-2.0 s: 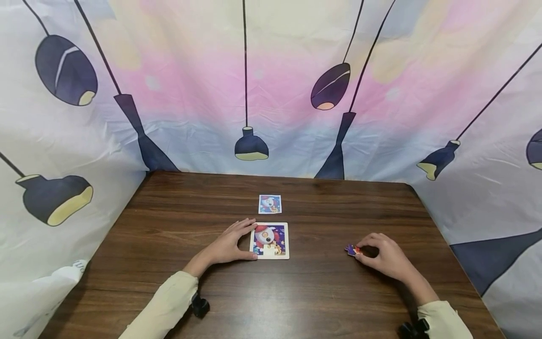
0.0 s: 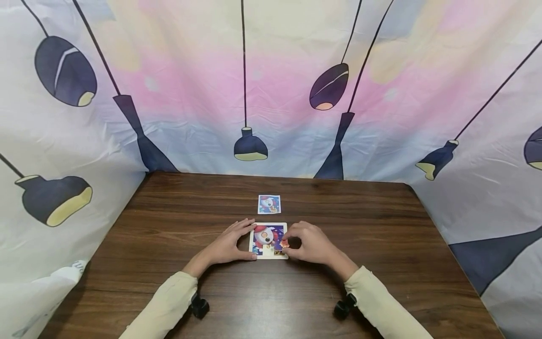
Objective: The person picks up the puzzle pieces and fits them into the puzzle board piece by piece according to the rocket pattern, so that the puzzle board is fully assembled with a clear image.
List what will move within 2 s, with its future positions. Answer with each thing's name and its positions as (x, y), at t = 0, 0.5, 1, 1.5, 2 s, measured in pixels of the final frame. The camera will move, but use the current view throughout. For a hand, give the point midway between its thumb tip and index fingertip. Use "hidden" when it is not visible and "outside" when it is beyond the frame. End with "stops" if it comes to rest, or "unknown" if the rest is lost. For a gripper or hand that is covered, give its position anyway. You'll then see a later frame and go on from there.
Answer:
purple and orange puzzle piece: (280, 245) (271, 247) (270, 249) stops
right hand: (275, 248) (265, 249) (263, 252) (262, 250) (259, 250)

